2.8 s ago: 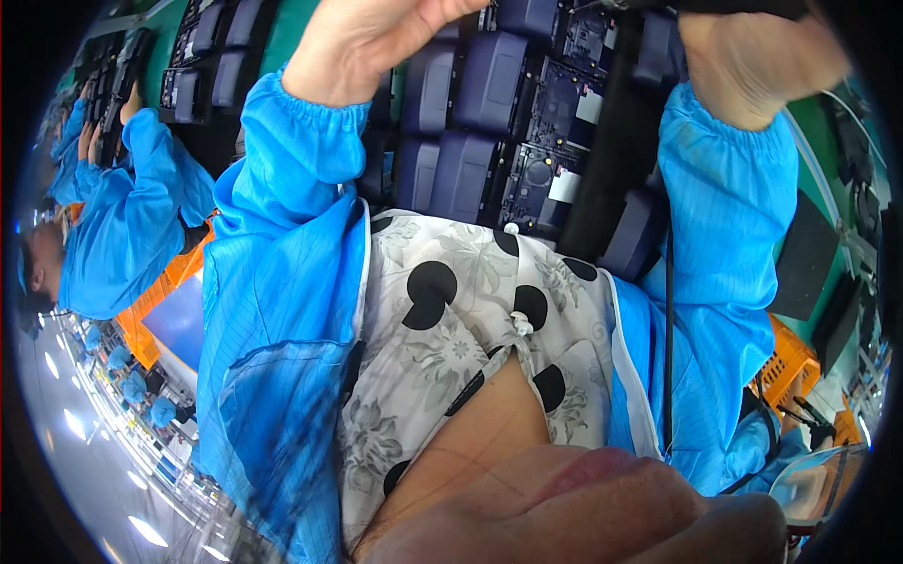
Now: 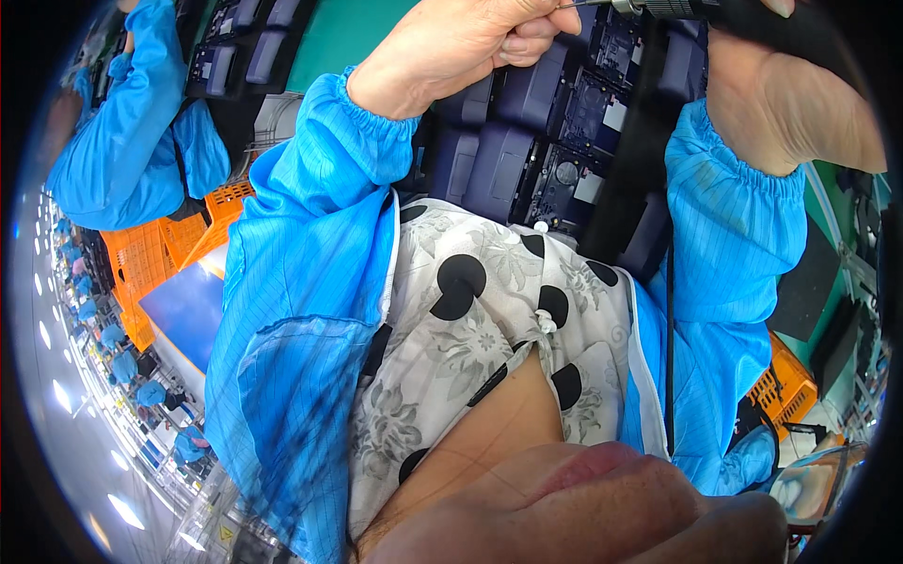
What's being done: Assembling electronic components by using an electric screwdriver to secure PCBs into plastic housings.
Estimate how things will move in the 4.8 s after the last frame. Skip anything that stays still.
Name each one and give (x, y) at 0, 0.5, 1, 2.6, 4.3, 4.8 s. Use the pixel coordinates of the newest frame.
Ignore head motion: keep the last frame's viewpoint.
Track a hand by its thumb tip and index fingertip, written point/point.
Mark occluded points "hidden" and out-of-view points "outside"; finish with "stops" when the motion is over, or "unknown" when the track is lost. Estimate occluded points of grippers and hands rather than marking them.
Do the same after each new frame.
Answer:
black and green electric screwdriver: hidden hidden (662, 88) (722, 47) (758, 25) (691, 105)
left hand: outside/(566, 27) outside/(548, 23) outside (494, 15)/(513, 43) outside/(545, 55) (547, 97)/(469, 90)

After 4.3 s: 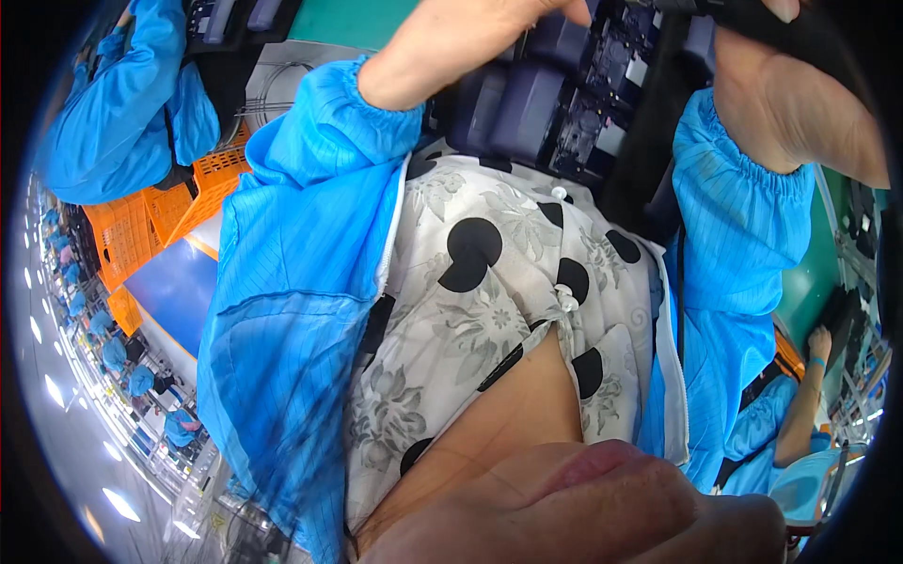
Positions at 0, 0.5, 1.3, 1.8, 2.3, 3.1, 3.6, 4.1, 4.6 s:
black and green electric screwdriver: (783, 25) (700, 89) (608, 98) outside (764, 9) (782, 61) (794, 120) outside outside
black tray of purple plastic housings: (593, 92) (593, 92) (593, 92) (627, 74) (652, 91) (652, 91) (652, 91) (602, 86) (605, 100)
left hand: outside/(566, 24) (561, 67)/(481, 54) (561, 61)/(497, 54) (600, 92)/(558, 61) outside outside outside (568, 70)/(489, 64) (562, 50)/(518, 71)

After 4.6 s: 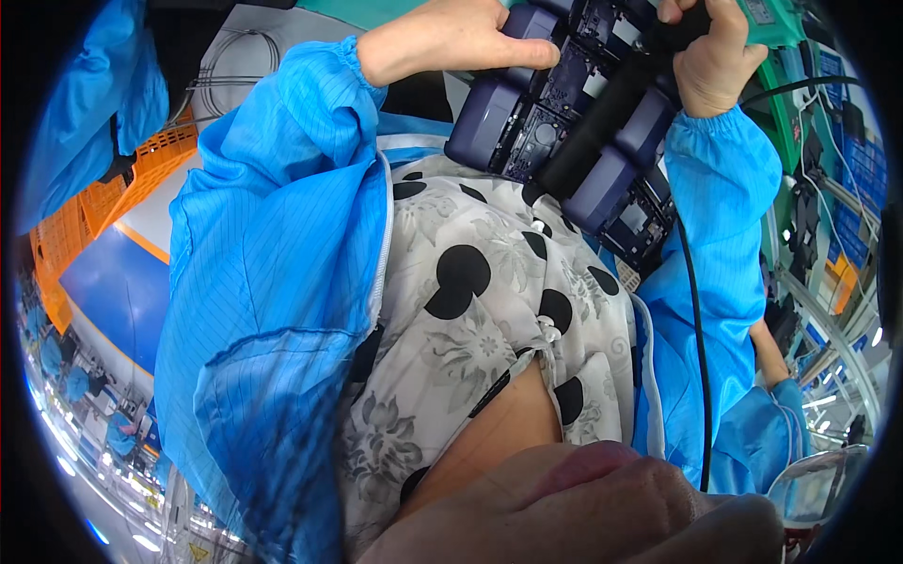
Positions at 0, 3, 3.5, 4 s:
black and green electric screwdriver: (694, 24) hidden hidden (833, 179)
black tray of purple plastic housings: (600, 127) (778, 292) stops
left hand: (553, 57)/(495, 68) (677, 30)/(674, 68) (683, 37)/(671, 67) outside/(637, 16)

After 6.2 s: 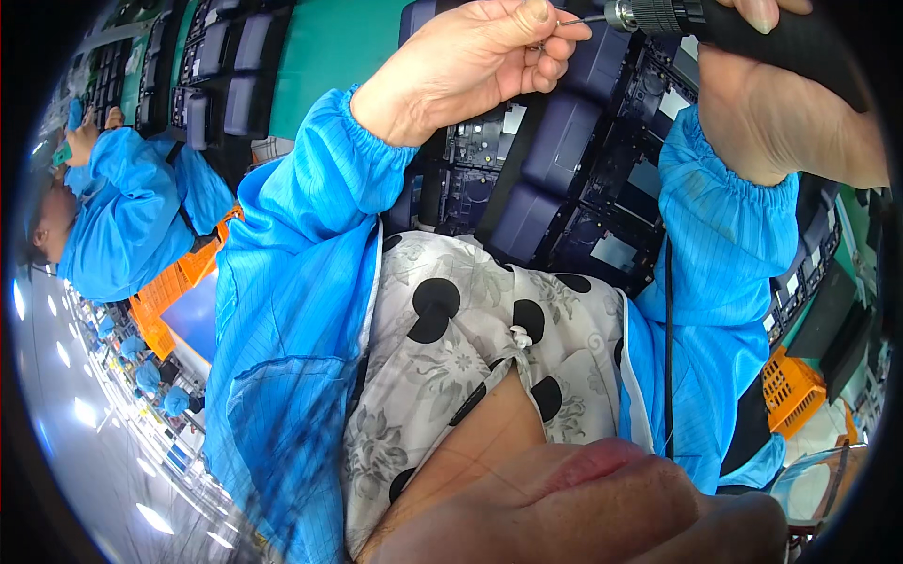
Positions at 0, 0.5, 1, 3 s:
left hand: outside/(578, 34) outside/(562, 43) (507, 7)/(536, 28) (535, 25)/(557, 72)

